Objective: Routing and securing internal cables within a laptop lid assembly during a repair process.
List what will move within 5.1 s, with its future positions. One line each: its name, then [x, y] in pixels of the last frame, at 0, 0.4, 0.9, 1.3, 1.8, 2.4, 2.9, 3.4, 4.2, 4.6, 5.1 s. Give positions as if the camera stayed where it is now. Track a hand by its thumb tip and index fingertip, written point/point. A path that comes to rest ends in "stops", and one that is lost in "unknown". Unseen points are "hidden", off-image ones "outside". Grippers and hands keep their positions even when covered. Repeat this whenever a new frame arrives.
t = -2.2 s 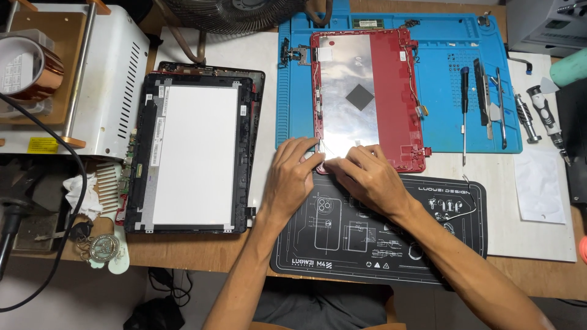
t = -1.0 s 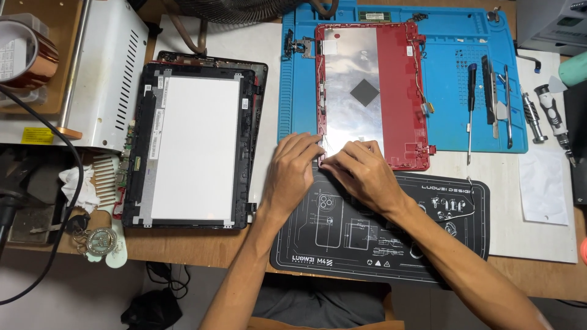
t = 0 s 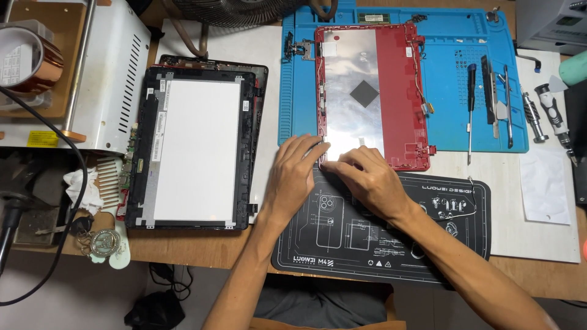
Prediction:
left hand: [309, 159]/[329, 147] [308, 159]/[328, 149] [306, 160]/[328, 150] [307, 161]/[328, 150] [306, 164]/[327, 155] [306, 169]/[326, 164] stops
right hand: [337, 166]/[329, 166] [342, 166]/[340, 165] [336, 168]/[331, 166] [334, 169]/[329, 166] [327, 165]/[328, 162] [328, 171]/[327, 169] [327, 171]/[327, 170] [332, 172]/[328, 170] [330, 172]/[331, 166] [328, 177]/[327, 168] [336, 175]/[330, 170]

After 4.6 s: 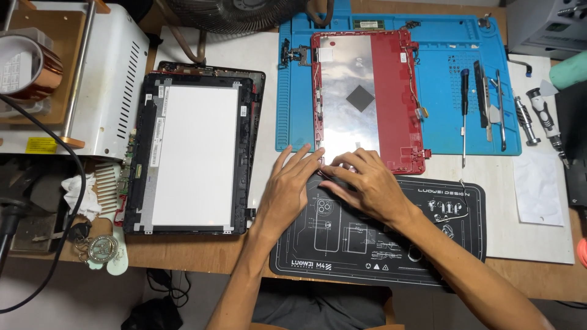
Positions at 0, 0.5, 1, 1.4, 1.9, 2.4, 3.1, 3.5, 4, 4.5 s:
right hand: [325, 181]/[324, 172] [333, 178]/[327, 174] [333, 181]/[325, 174] [336, 175]/[328, 171] [337, 175]/[330, 176] [333, 177]/[333, 178] [336, 170]/[334, 167] [336, 172]/[335, 170] [332, 173]/[335, 174] [335, 177]/[338, 177]

